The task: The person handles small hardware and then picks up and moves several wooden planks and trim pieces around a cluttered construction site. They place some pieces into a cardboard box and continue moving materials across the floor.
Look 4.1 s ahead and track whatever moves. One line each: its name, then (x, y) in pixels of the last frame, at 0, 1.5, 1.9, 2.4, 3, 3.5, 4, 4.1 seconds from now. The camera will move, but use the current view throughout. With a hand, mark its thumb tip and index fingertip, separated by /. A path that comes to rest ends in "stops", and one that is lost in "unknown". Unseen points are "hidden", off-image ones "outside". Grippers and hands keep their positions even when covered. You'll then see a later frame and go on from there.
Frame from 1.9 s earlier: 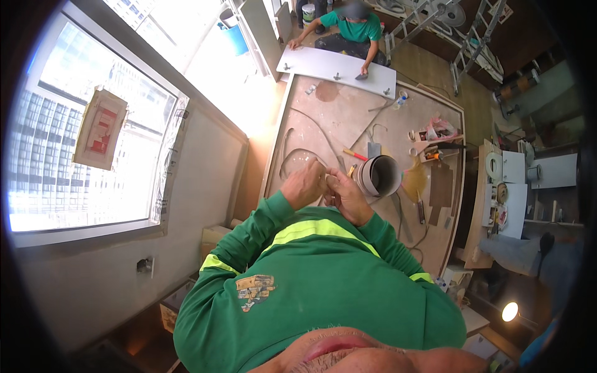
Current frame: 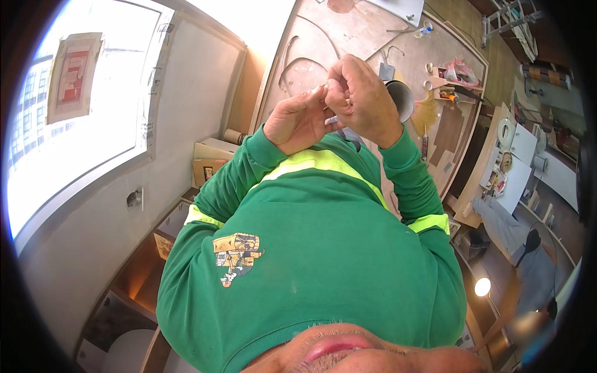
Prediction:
left hand: (316, 87)/(342, 87) (285, 78)/(342, 80) (288, 82)/(334, 87) (307, 93)/(341, 90) (322, 103)/(345, 103) (316, 114)/(340, 99) (307, 118)/(334, 99) (308, 118)/(333, 97)
right hand: (338, 83)/(340, 82) (356, 73)/(359, 82) (328, 81)/(321, 78) (327, 98)/(323, 94) (334, 104)/(335, 103) (327, 113)/(330, 111) (318, 117)/(313, 116) (318, 114)/(312, 115)

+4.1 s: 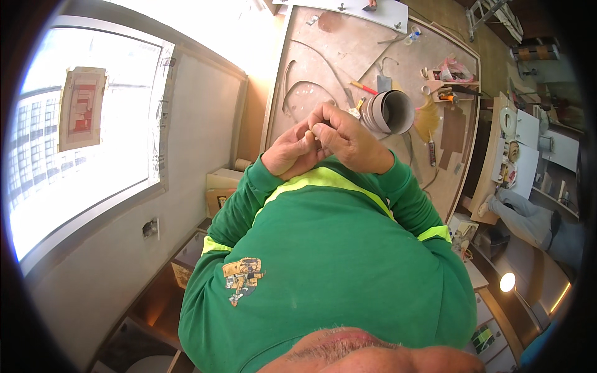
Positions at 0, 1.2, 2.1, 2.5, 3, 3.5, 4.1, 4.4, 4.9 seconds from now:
left hand: (311, 133)/(333, 111) (296, 147)/(342, 104) (305, 136)/(338, 101) (322, 146)/(340, 103) (313, 146)/(338, 105) (313, 146)/(337, 105) (309, 156)/(347, 113) (306, 167)/(349, 148) (297, 170)/(351, 127)
right hand: (320, 128)/(315, 129) (303, 165)/(315, 145) (320, 140)/(321, 133) (332, 147)/(342, 144) (332, 141)/(338, 137) (339, 121)/(341, 125) (324, 152)/(321, 146) (320, 155)/(319, 148) (337, 127)/(337, 126)

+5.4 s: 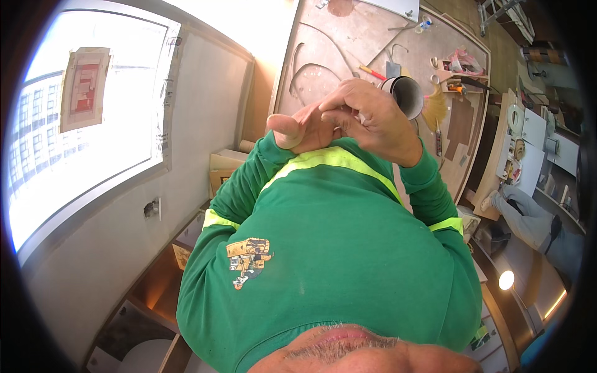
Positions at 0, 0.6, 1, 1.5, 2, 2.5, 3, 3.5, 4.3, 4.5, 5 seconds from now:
left hand: (264, 123)/(358, 100) (292, 110)/(344, 82) (301, 106)/(328, 73) (285, 100)/(329, 73) (288, 94)/(331, 74) (298, 101)/(343, 95) (284, 98)/(334, 77) (310, 92)/(322, 80) (186, 143)/(185, 132) (208, 141)/(206, 127) (238, 124)/(236, 105)
right hand: (333, 115)/(330, 109) (316, 118)/(318, 113) (321, 120)/(326, 113) (333, 116)/(338, 110) (325, 103)/(327, 97) (325, 111)/(327, 106) (338, 101)/(344, 101) (337, 106)/(339, 103) (379, 187)/(382, 191) (365, 175)/(368, 178) (363, 165)/(364, 171)

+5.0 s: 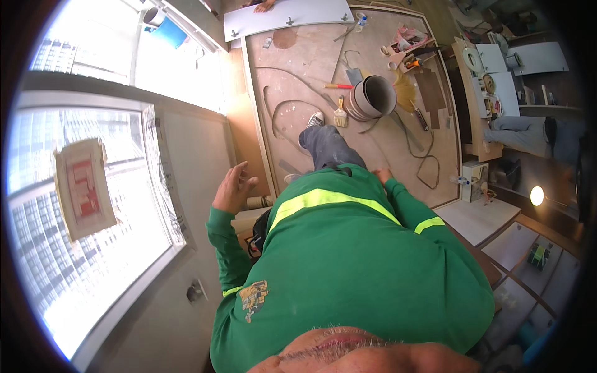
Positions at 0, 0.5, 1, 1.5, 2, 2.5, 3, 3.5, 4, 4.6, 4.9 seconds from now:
L-shaped plywood piece: (316, 61) (316, 61) (316, 61) (316, 61) (316, 61) (325, 68) (336, 68) (325, 69) (336, 49) (324, 45) (312, 47)
left hand: (255, 180)/(245, 163) (260, 109)/(256, 94) (313, 52)/(310, 46) (296, 67)/(282, 65) (310, 75)/(294, 77) (329, 73)/(315, 76) (323, 76)/(317, 80) (312, 76)/(305, 81) (298, 54)/(295, 56) (308, 27)/(309, 32) (304, 26)/(299, 30)
right hand: (370, 171)/(373, 176) (341, 137)/(340, 142) (323, 127)/(326, 132) (304, 122)/(315, 130) (316, 128)/(328, 135) (318, 126)/(330, 135) (333, 77)/(344, 77) (327, 81)/(335, 87) (324, 61)/(318, 63) (317, 102)/(307, 111) (317, 104)/(306, 114)

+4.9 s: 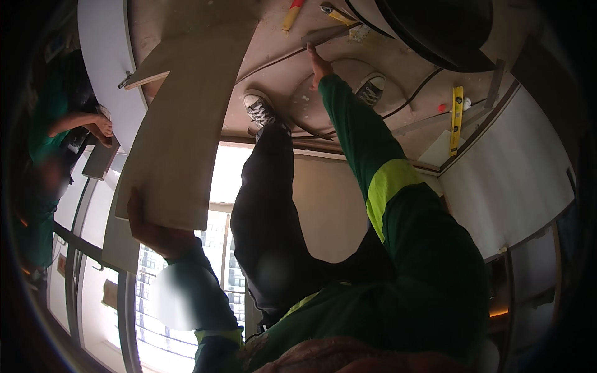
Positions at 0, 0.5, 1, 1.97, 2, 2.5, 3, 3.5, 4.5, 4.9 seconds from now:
L-shaped plywood piece: (182, 107) (187, 105) (142, 351) (277, 168) (279, 167) (308, 149) (197, 120) (234, 125) (239, 282) (207, 326)
long brown edge trim strips: (285, 56) (371, 116) hidden (511, 232) (504, 231) (439, 218) (397, 128) (449, 183) (480, 364) outside
curled brown edge trim strip: (340, 60) (340, 60) (340, 60) (340, 60) (340, 60) (340, 60) (415, 125) (430, 187) hidden hidden
left hand: (133, 195)/(143, 176) (176, 189)/(163, 180) (165, 185)/(172, 164) (188, 157)/(184, 142) (189, 155)/(185, 141) (201, 123)/(200, 113) (153, 208)/(157, 190) (169, 187)/(166, 166) (209, 146)/(204, 134) (217, 154)/(205, 139)
right hand: (311, 47)/(318, 66) (355, 107)/(355, 104) (527, 261)/(541, 240) (482, 209)/(481, 211) (478, 205)/(477, 207) (421, 194)/(413, 193) (366, 126)/(364, 131) (406, 167)/(406, 166) (452, 249)/(453, 241) (447, 272)/(462, 246)

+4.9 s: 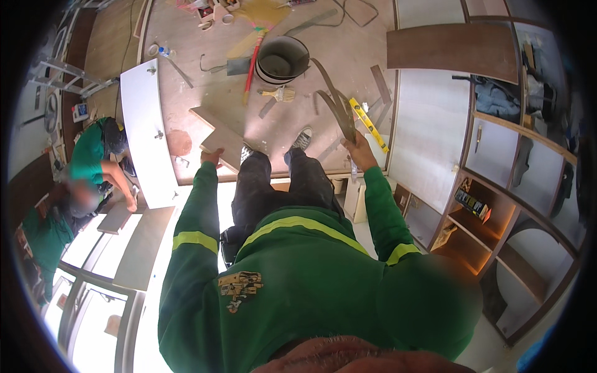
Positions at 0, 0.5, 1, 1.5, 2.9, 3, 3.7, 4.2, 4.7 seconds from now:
L-shaped plywood piece: (222, 136) (217, 140) (203, 148) (215, 176) (179, 158) (179, 156) (181, 150) stops
long brown edge trim strips: (341, 114) (354, 110) (384, 85) (379, 42) (185, 22) (186, 29) (190, 76) (188, 77) (179, 54)
left hand: (222, 148)/(215, 148) (214, 153)/(212, 157) (204, 169)/(197, 166) (215, 203)/(206, 200) (192, 192)/(185, 191) (190, 190)/(183, 190) (183, 181)/(179, 178) (185, 187)/(181, 186) (182, 180)/(176, 183)
right hand: (343, 141)/(345, 130) (347, 129)/(348, 125) (374, 102)/(373, 97) (375, 60)/(376, 56) (189, 44)/(195, 42) (187, 49)/(192, 49) (191, 86)/(201, 81) (189, 92)/(195, 92) (187, 71)/(198, 77)

